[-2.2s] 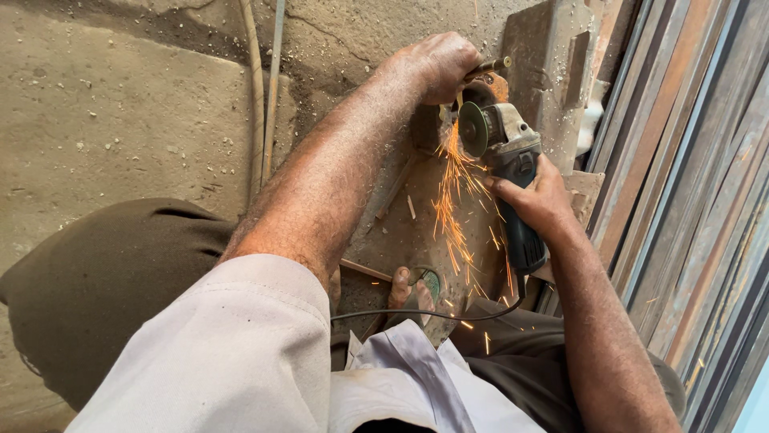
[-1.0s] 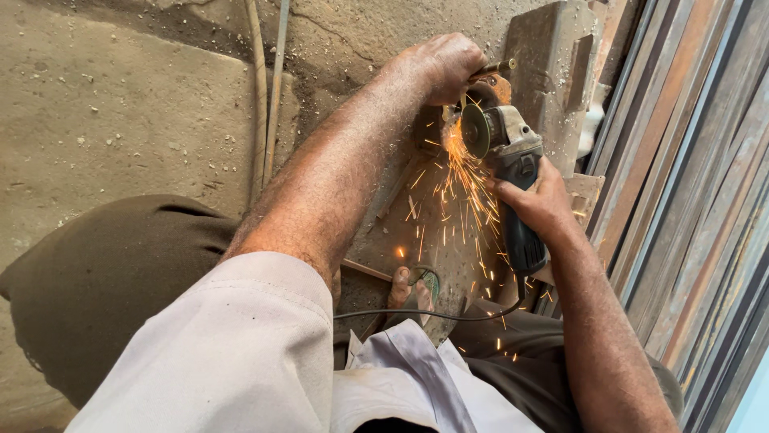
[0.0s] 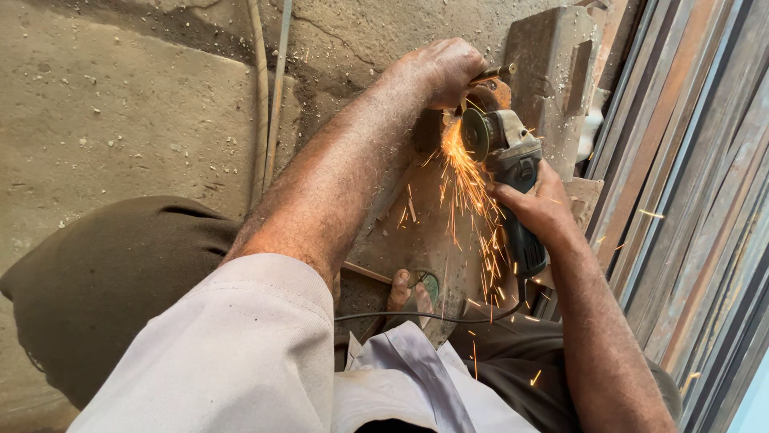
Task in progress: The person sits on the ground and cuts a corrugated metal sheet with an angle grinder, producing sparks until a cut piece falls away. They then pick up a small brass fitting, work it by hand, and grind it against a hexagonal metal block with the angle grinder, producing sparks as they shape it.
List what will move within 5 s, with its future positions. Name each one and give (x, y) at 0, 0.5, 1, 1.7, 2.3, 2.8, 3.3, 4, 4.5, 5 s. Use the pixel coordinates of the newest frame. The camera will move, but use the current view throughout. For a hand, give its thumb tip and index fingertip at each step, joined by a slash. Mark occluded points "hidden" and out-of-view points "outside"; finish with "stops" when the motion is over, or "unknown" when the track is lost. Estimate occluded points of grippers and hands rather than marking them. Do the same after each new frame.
angle grinder: (517, 183) (518, 181) (518, 180) (515, 196) (512, 187) (512, 183) (512, 195) (514, 197) stops
left hand: (466, 101)/(477, 89) (476, 102)/(477, 89) (470, 99)/(476, 89) (461, 88)/(472, 83) (460, 87)/(472, 82) (460, 92)/(474, 81) (465, 86)/(475, 83) (457, 78)/(466, 74) (461, 83)/(465, 75) (471, 78)/(470, 69)
right hand: (491, 188)/(508, 166) (493, 188)/(510, 166) (492, 185)/(509, 166) (493, 201)/(510, 177) (491, 190)/(509, 173) (490, 185)/(510, 170) (490, 199)/(504, 181) (494, 201)/(508, 183) (495, 205)/(510, 186) (498, 197)/(512, 181)

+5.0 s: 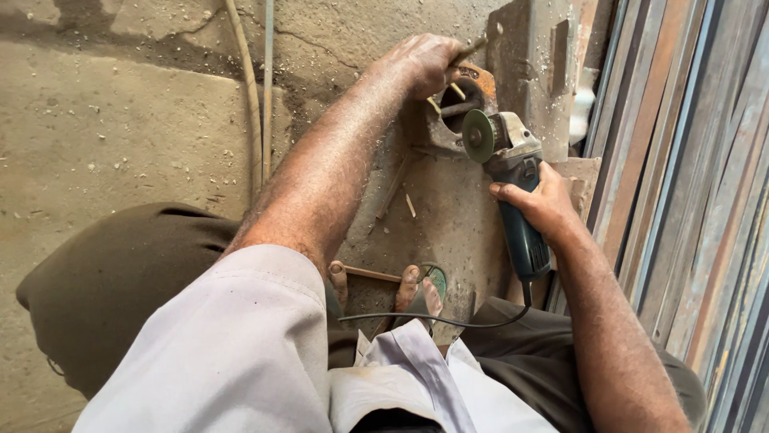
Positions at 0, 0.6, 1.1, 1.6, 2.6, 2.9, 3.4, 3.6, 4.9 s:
angle grinder: (515, 184) (520, 187) (523, 182) (529, 182) (537, 174) (557, 179) (528, 172) (526, 168) (518, 164)
small pronged brass fitting: (447, 75) (421, 84) (422, 80) (429, 85) (451, 87) (447, 82) (452, 80) (450, 81) (445, 84)
left hand: (458, 75)/(456, 67) (428, 72)/(434, 39) (407, 66)/(427, 63) (424, 69)/(439, 59) (464, 80)/(453, 67) (450, 77)/(455, 65) (451, 76)/(450, 71) (450, 76)/(451, 72) (445, 83)/(451, 72)
right hand: (495, 188)/(509, 172) (500, 193)/(513, 176) (504, 187)/(517, 172) (507, 187)/(519, 172) (516, 176)/(528, 160) (534, 185)/(546, 166) (507, 179)/(522, 157) (505, 177)/(519, 154) (498, 174)/(512, 153)

